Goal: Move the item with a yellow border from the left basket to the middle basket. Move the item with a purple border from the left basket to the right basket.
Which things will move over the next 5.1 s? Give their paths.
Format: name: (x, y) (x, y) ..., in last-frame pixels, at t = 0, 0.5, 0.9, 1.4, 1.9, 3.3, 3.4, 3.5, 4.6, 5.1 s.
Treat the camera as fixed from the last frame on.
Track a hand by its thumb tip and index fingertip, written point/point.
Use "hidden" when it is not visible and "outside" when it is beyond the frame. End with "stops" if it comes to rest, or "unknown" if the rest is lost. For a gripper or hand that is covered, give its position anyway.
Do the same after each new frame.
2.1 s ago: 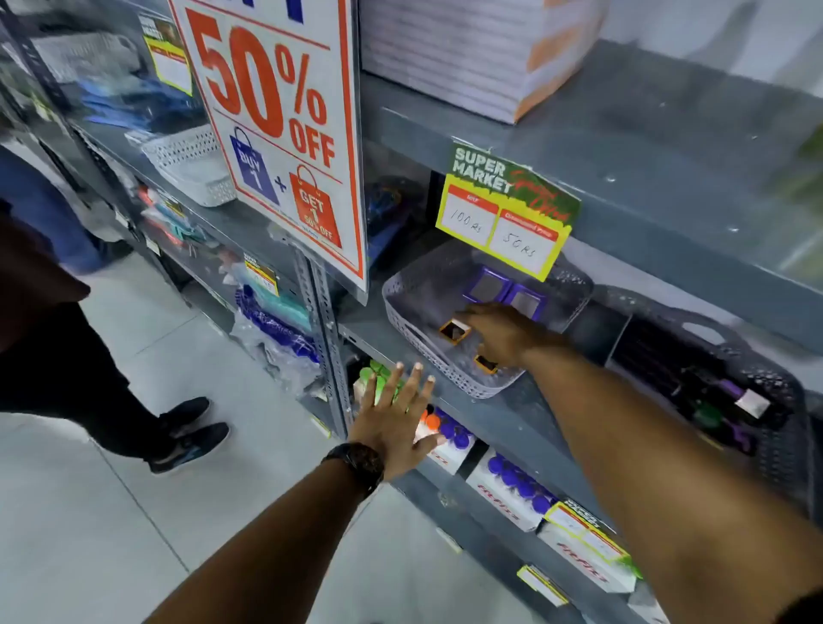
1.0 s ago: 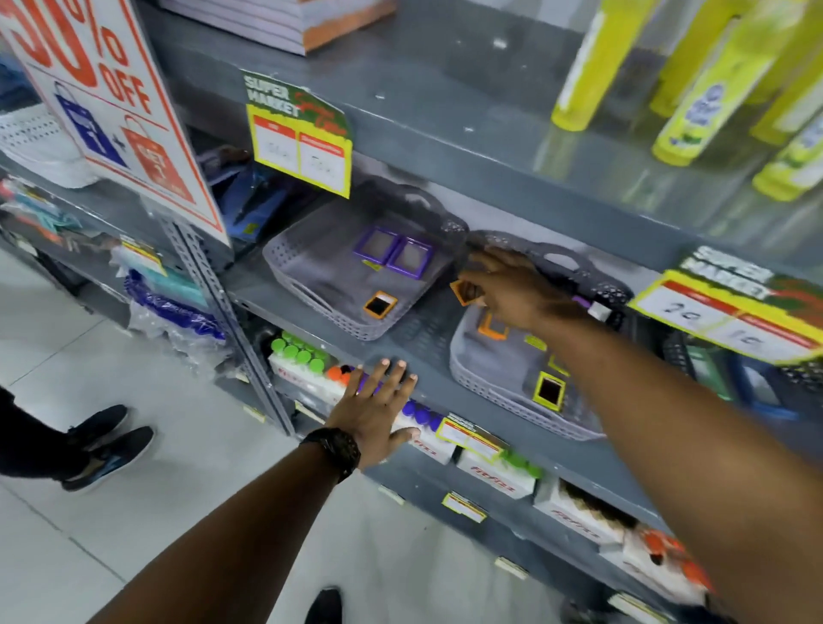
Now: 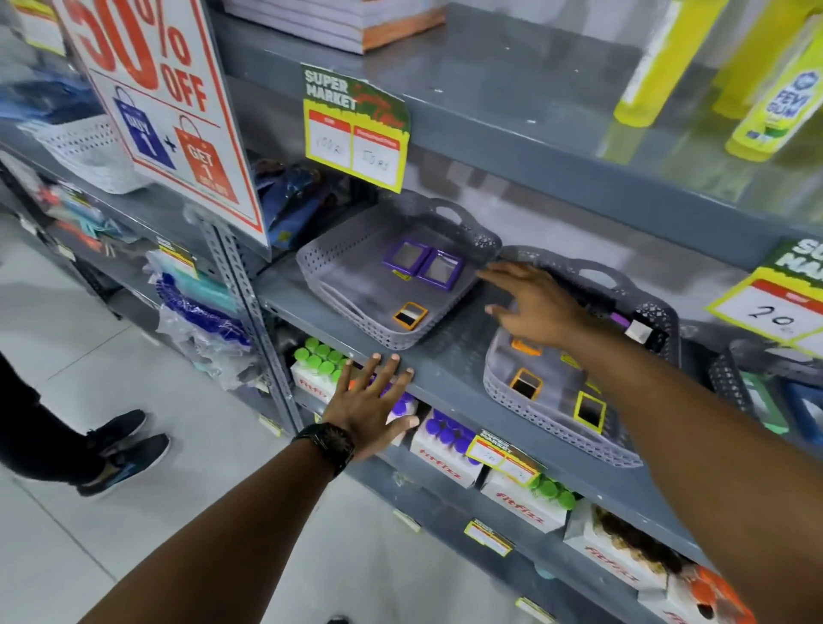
small orange-yellow framed mirror: (409, 315) (409, 316) (408, 299) (521, 314) (525, 337) hidden hidden hidden (530, 339) (530, 339)
purple framed mirror: (406, 256) (406, 256) (406, 256) (406, 256) (406, 256) (407, 255) (406, 255) (405, 254) (769, 377) outside
left hand: (418, 414)/(410, 366) (378, 385)/(374, 345) (392, 402)/(382, 360) (460, 414)/(445, 367) (462, 404)/(451, 363) (457, 396)/(454, 360) (457, 396)/(455, 360) (456, 396)/(455, 360) (612, 552)/(611, 499) (680, 579)/(680, 518)
right hand: (491, 310)/(481, 271) (426, 318)/(402, 307) (416, 313)/(409, 299) (539, 325)/(517, 311) (547, 383)/(515, 363) (404, 273)/(417, 253) (399, 275)/(417, 260) (399, 274)/(416, 257) (755, 417)/(796, 382) outside

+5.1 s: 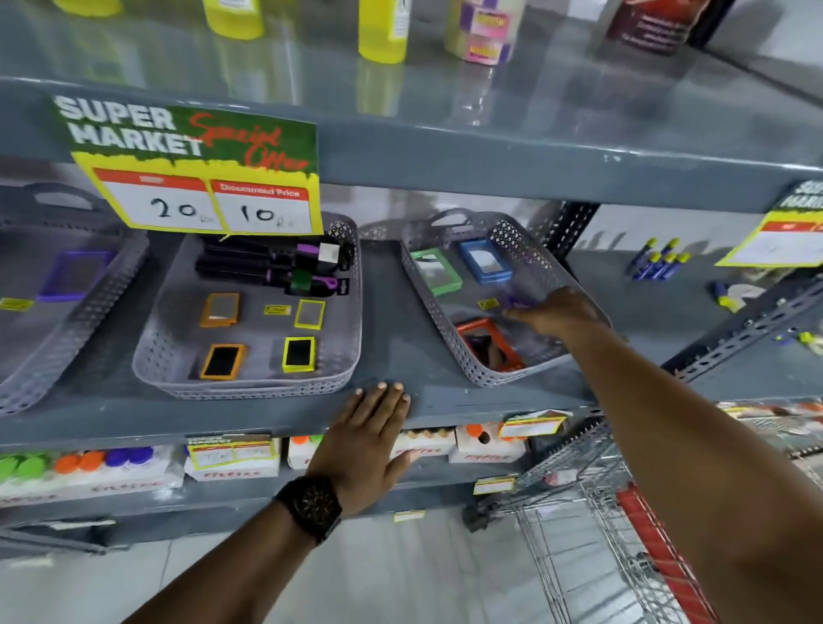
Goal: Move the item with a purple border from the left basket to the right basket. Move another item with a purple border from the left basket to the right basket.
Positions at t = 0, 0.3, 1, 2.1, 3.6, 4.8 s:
purple framed mirror: (521, 310) (523, 317) (531, 325) hidden hidden hidden
purple framed mirror: (76, 274) (76, 274) (76, 274) (76, 274) (344, 262) (527, 325)
left hand: (410, 453)/(402, 401) (408, 456)/(401, 399) (416, 450)/(409, 396) (135, 451)/(133, 414) (332, 464)/(317, 418) (452, 421)/(424, 379)
right hand: (497, 308)/(539, 324) (492, 307)/(532, 327) (507, 335)/(540, 326) (98, 294)/(90, 238) (350, 295)/(323, 233) (562, 351)/(505, 288)

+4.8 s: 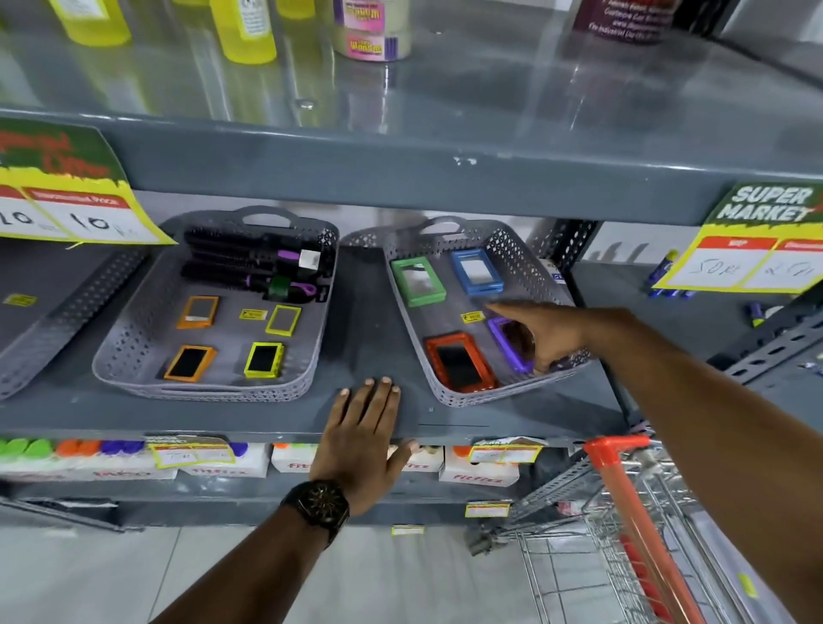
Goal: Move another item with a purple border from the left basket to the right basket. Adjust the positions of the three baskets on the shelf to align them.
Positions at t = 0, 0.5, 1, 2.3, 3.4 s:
grey perforated plastic basket: (45, 309) (45, 309) (45, 309) (45, 309) (68, 309)
grey perforated plastic basket: (228, 306) (228, 306) (228, 306) (212, 315) (152, 304)
grey perforated plastic basket: (478, 310) (479, 309) (474, 309) (509, 325) (509, 325)
left hand: (411, 440)/(390, 393) (462, 348)/(409, 306) (416, 353)/(398, 300) (128, 346)/(133, 305) outside
right hand: (543, 372)/(486, 302) (571, 317)/(594, 291) (586, 357)/(577, 335) (310, 344)/(330, 307) outside/(43, 272)

